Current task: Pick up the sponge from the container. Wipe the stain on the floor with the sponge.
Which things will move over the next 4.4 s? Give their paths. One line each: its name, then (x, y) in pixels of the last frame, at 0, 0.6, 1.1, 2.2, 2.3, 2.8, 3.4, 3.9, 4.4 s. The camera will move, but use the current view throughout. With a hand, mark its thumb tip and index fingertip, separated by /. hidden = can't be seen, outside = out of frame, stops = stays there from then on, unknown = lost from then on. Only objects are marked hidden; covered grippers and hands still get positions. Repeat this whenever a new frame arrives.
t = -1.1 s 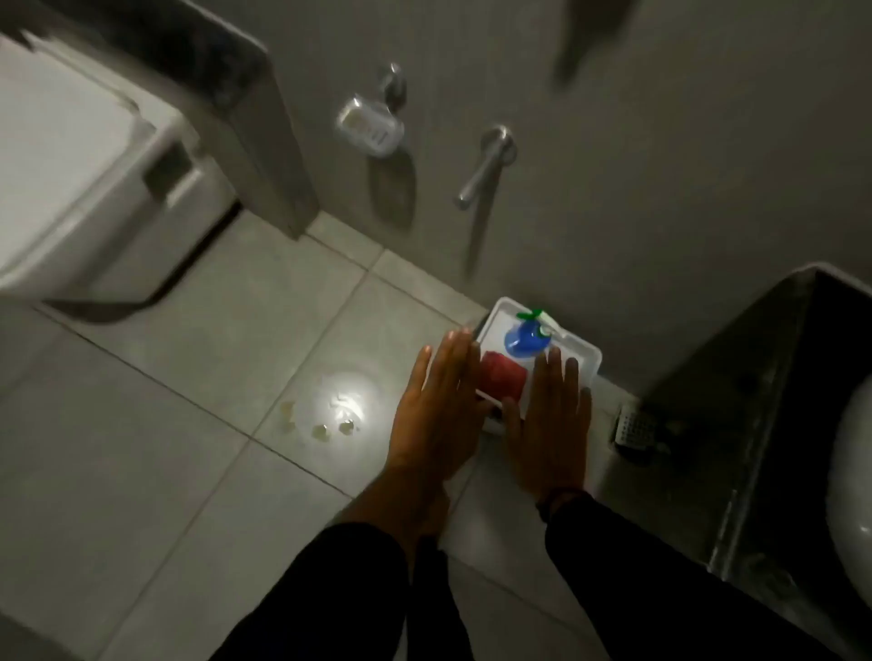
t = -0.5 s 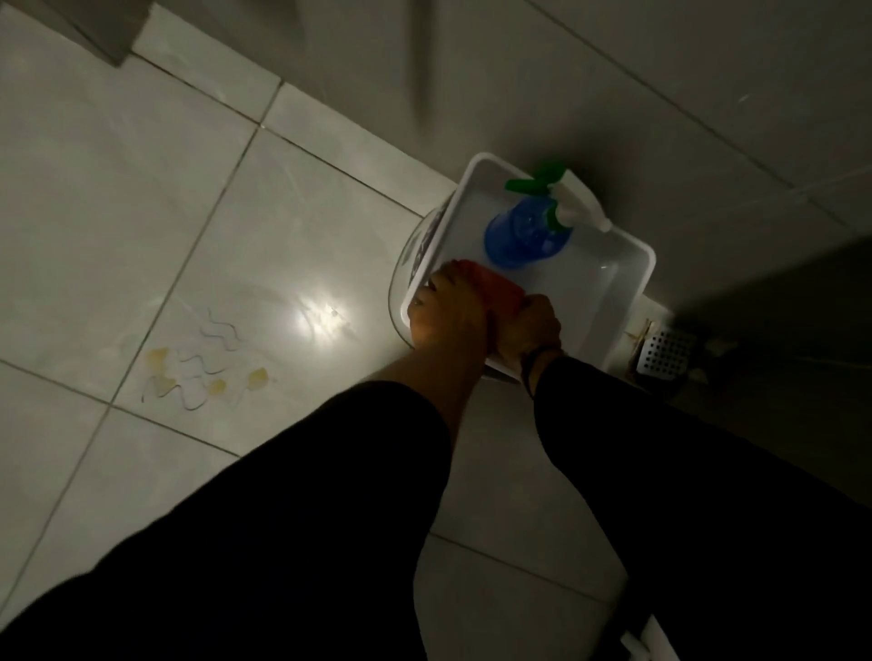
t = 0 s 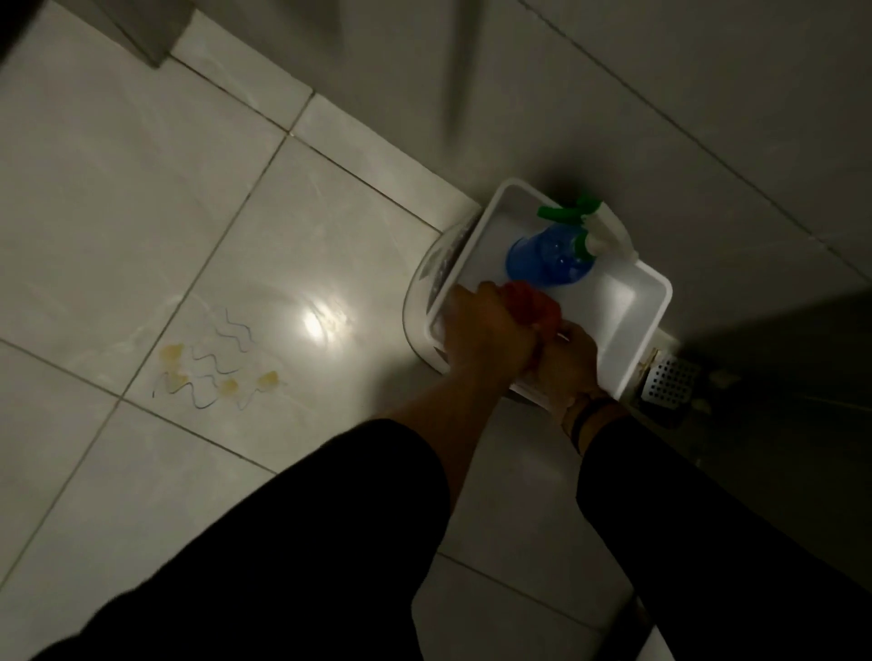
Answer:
red sponge: (530, 316) (279, 405) (221, 300) (125, 404) (206, 443) (194, 453) (278, 402) (224, 361) (177, 330)
left hand: (541, 310)/(504, 306) (252, 400)/(239, 369) (137, 449)/(94, 440) stops
right hand: (533, 336)/(536, 324) (260, 377)/(248, 363) (219, 314)/(231, 292) (153, 432)/(128, 402) (214, 461)/(191, 437) (211, 470)/(185, 442) (269, 403)/(281, 365) (218, 375)/(225, 335) (162, 350)/(166, 311)

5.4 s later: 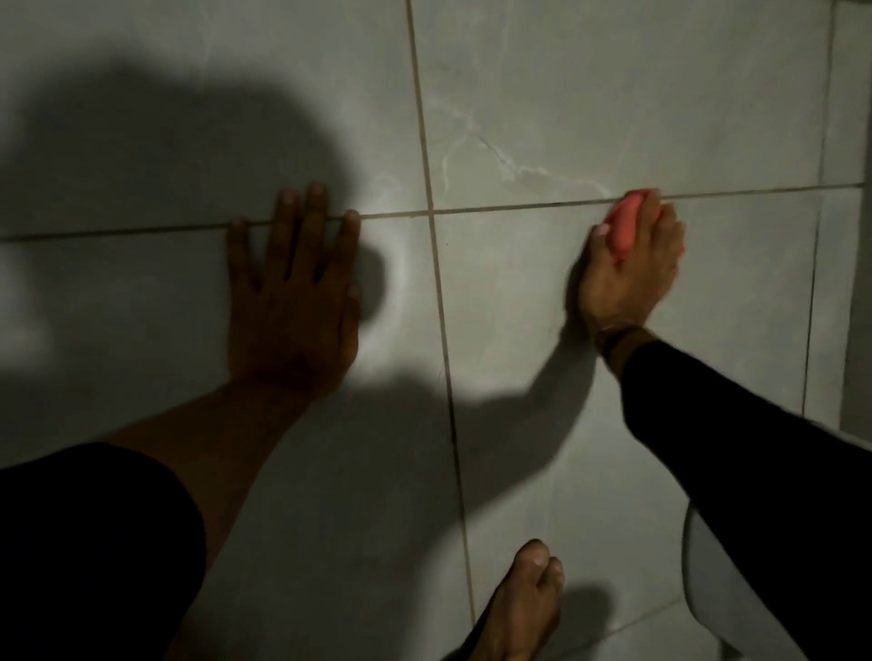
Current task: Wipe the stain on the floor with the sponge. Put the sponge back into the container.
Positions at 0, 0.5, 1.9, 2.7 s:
red sponge: (636, 226) (491, 382) outside outside
left hand: (346, 288)/(337, 209) (344, 286)/(334, 208) outside outside
right hand: (582, 234)/(627, 195) (461, 403)/(481, 349) outside outside

